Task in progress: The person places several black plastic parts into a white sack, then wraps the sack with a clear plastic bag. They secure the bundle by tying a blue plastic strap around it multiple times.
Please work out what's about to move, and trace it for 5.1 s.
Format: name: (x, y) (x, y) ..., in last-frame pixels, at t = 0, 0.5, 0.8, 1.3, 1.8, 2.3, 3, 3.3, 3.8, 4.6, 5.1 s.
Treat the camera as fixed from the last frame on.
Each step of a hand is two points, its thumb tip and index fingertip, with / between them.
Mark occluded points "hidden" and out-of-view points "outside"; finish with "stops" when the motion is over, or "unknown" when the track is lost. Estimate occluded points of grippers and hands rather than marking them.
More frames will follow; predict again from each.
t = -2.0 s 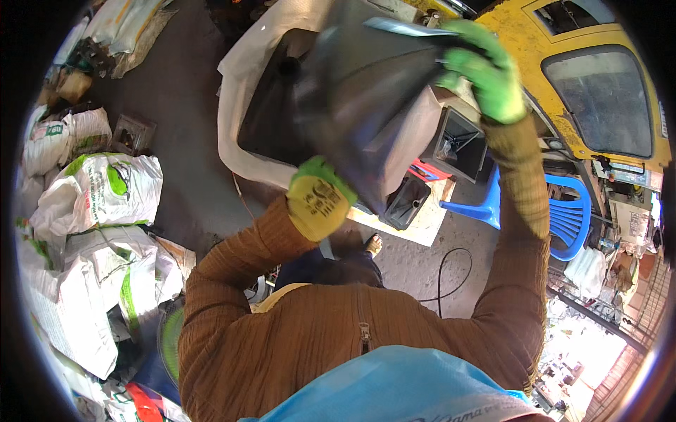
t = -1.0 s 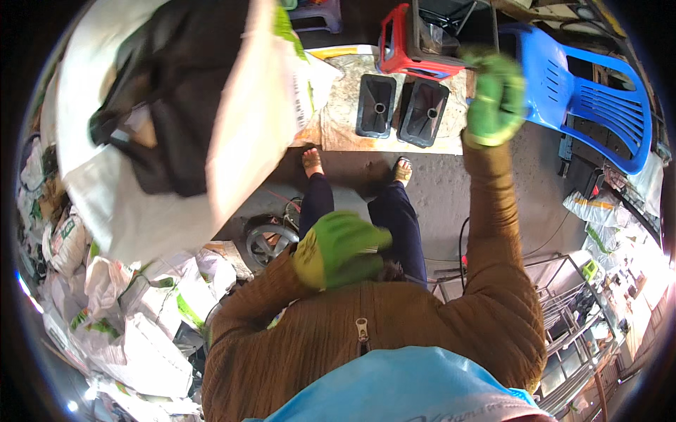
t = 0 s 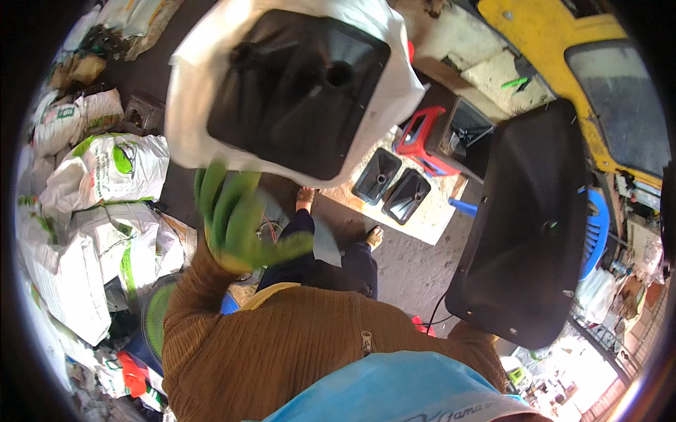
black plastic horn-shaped part: (523, 225) (249, 89) (260, 108) (252, 101) (244, 93) (236, 87) stops
black plastic horn-shaped part: (376, 175) (376, 175) (376, 175) (376, 175) (374, 179) (500, 232) (330, 98) (321, 104) (301, 121) (258, 112) (237, 109)
white woven sack with green print: (296, 95) (289, 85) (298, 100) (233, 129) (233, 129) (233, 129) (314, 84) (291, 99) (267, 101) (260, 125) (260, 125)
left hand: (300, 212)/(280, 181) (234, 185)/(229, 174) (231, 184)/(227, 166) (325, 244)/(329, 234) (323, 265)/(324, 254) (331, 238)/(332, 226) (332, 205)/(323, 204) (325, 206)/(323, 203) (322, 192)/(321, 180) (309, 251)/(307, 237) (262, 210)/(270, 209)
right hand: (546, 232)/(560, 207) (225, 45)/(242, 21) (218, 57)/(235, 30) (409, 181)/(410, 179) (369, 187)/(372, 180) (518, 227)/(519, 202) (340, 51)/(350, 24) (334, 65)/(358, 38) (317, 81)/(327, 62) (409, 202)/(417, 190) (421, 216)/(428, 206)

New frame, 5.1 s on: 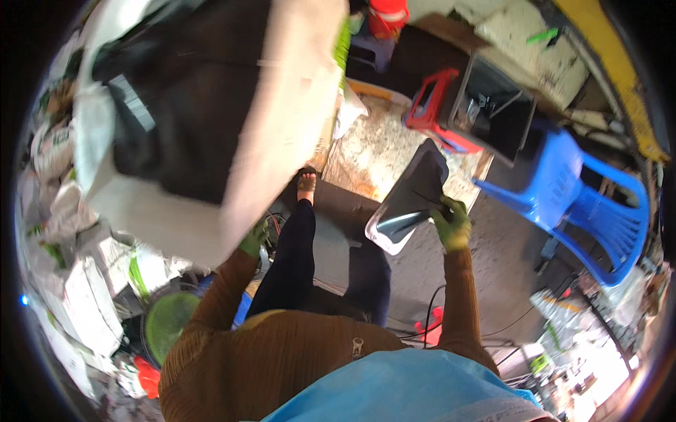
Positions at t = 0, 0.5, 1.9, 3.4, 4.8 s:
black plastic horn-shaped part: (410, 197) (30, 200) hidden (119, 76) (119, 76)
black plastic horn-shaped part: hidden (133, 397) (421, 175) (169, 71) (159, 87)
left hand: (243, 215)/(254, 211) (94, 172)/(100, 156) (268, 286)/(267, 287) (213, 230)/(218, 230) (576, 335)/(576, 297)

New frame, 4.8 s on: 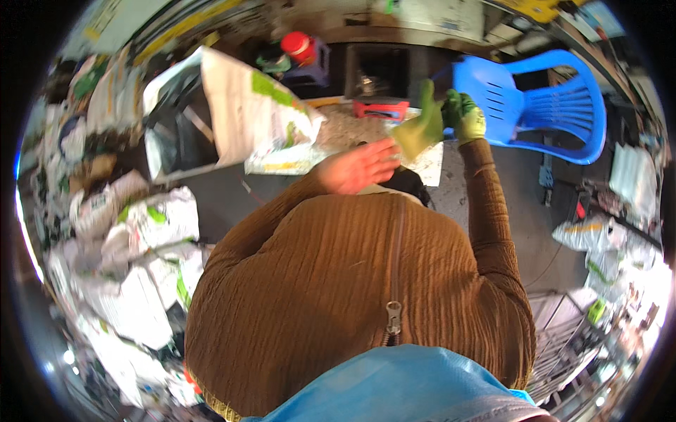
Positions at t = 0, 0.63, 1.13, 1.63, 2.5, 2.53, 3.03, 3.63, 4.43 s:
small dark knife: hidden hidden hidden (436, 110) hidden hidden hidden (329, 327) (440, 400)
green and yellow work glove: (419, 129) (483, 90) (483, 90) (483, 90) hidden hidden hidden hidden hidden
green and yellow work glove: hidden (474, 81) (416, 35) hidden hidden hidden hidden hidden hidden
left hand: (388, 138)/(413, 130) (466, 57)/(461, 63) (413, 26)/(406, 43) (430, 109)/(429, 97) (389, 250)/(389, 250) (386, 252)/(386, 252) (405, 315)/(407, 313) (458, 410)/(464, 410) outside/(455, 418)
right hand: (450, 97)/(444, 102) (458, 72)/(454, 66) (504, 74)/(495, 72) (427, 23)/(422, 24) (312, 139)/(306, 133) (311, 152)/(305, 146) (274, 229)/(273, 222) (337, 323)/(335, 321) (447, 401)/(449, 397)

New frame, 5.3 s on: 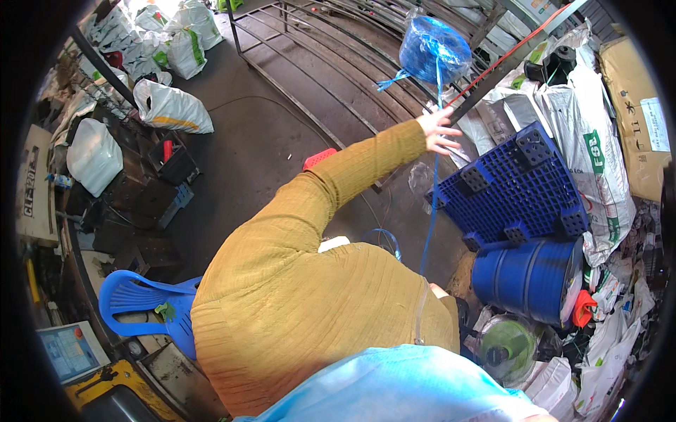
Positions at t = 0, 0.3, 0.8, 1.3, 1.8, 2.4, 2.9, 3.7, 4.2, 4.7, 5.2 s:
blue plastic strap: (433, 206) (437, 192) (427, 212) (435, 213) (427, 211) (401, 219) (395, 170) (448, 174) (429, 178) (423, 361) outside
small dark knife: hidden hidden hidden (447, 240) (449, 275) (438, 212) (429, 167) (475, 175) (470, 280) outside outside
left hand: (449, 111)/(447, 126) (447, 146)/(428, 136) (449, 153)/(456, 165) (404, 197)/(411, 201) (433, 134)/(439, 140) (417, 178)/(425, 187) (395, 168)/(403, 177) (446, 196)/(436, 197) (450, 192)/(457, 184) (425, 371)/(426, 373) outside
right hand: (417, 291)/(416, 290) (426, 292)/(425, 290) (458, 280)/(457, 278) (435, 233)/(429, 235) (441, 264)/(445, 262) (438, 202)/(437, 191) (419, 166)/(420, 143) (474, 183)/(475, 163) (464, 279)/(475, 278) (344, 421)/(343, 420) outside

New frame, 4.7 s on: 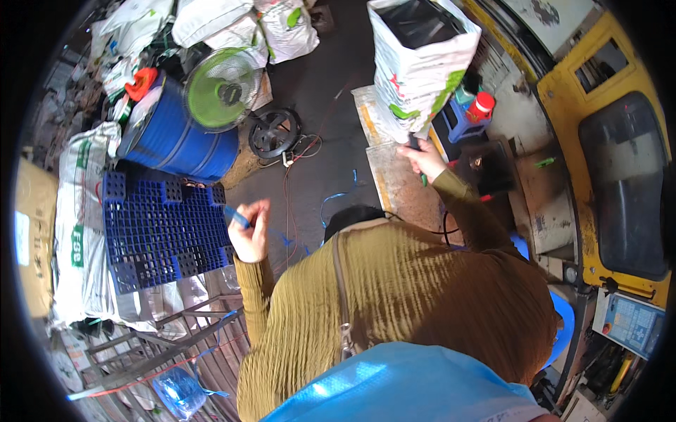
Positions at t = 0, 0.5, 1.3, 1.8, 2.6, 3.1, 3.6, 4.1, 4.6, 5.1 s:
black plastic horn-shaped part: (431, 25) (431, 25) (431, 25) (431, 25) (431, 25) (436, 39) (435, 34) (431, 36) (444, 20) (444, 20)
white woven sack with green print: (420, 63) (420, 63) (422, 49) (425, 39) (429, 33) (421, 32) (429, 36) (435, 33) (454, 36) (446, 43)
blue plastic strap: (259, 227) (314, 93) (401, 2) (404, 1) (409, 2) (410, 7) (401, 7) (394, 44) (421, 47) (404, 63)
small dark knife: (416, 151) (478, 104) (476, 80) (474, 61) (474, 60) (472, 55) (472, 60) (460, 54) (475, 82) (466, 78)
left hand: (263, 209)/(263, 205) (332, 38)/(324, 39) (402, 6)/(396, 9) (411, 2)/(408, 10) (415, 5)/(412, 8) (463, 28)/(461, 14) (455, 25)/(453, 15) (446, 31)/(449, 20) (464, 27)/(459, 23) (463, 49)/(455, 41)
right hand: (400, 149)/(401, 148) (467, 90)/(466, 95) (466, 73)/(464, 80) (460, 54)/(465, 56) (462, 52)/(465, 55) (462, 49)/(466, 50) (461, 50)/(465, 55) (453, 43)/(462, 48) (477, 68)/(471, 70) (468, 64)/(461, 66)

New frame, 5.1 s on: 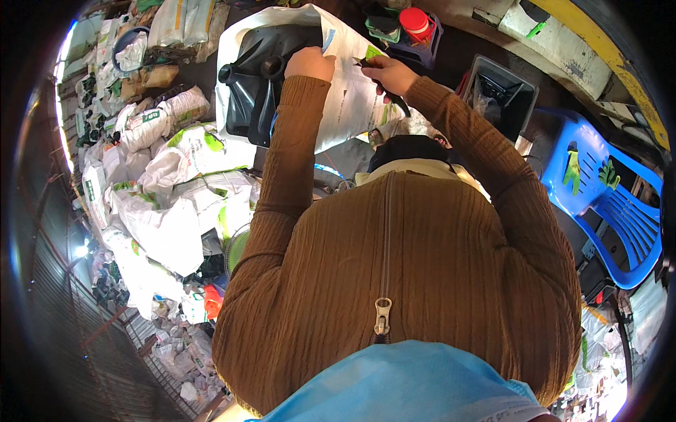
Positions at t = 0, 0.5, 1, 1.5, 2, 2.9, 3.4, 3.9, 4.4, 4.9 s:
white woven sack with green print: (317, 82) (317, 82) (317, 80) (311, 84) (299, 97) (302, 103) (299, 99) (244, 107) (296, 84) (287, 92)
blue plastic strap: (325, 169) (329, 171) (328, 171) (314, 169) (308, 171) (309, 174) (312, 176) (236, 175) (257, 137) (262, 142)
small dark knife: (382, 82) (359, 64) (351, 64) (375, 72) (351, 116) (343, 116) (341, 120) (301, 50) hidden hidden
left hand: (336, 58)/(317, 57) (341, 57)/(322, 57) (340, 55)/(326, 55) (344, 70)/(322, 68) (331, 107)/(317, 103) (335, 110)/(319, 106) (335, 109)/(325, 102) (199, 101)/(198, 102) (245, 42)/(240, 45) (248, 42)/(243, 42)
right hand: (364, 69)/(360, 73) (354, 64)/(352, 64) (346, 64)/(349, 65) (372, 76)/(371, 83) (351, 120)/(349, 121) (341, 120)/(341, 116) (339, 126)/(340, 123) (300, 63)/(296, 44) (256, 35)/(262, 32) (232, 52)/(240, 47)

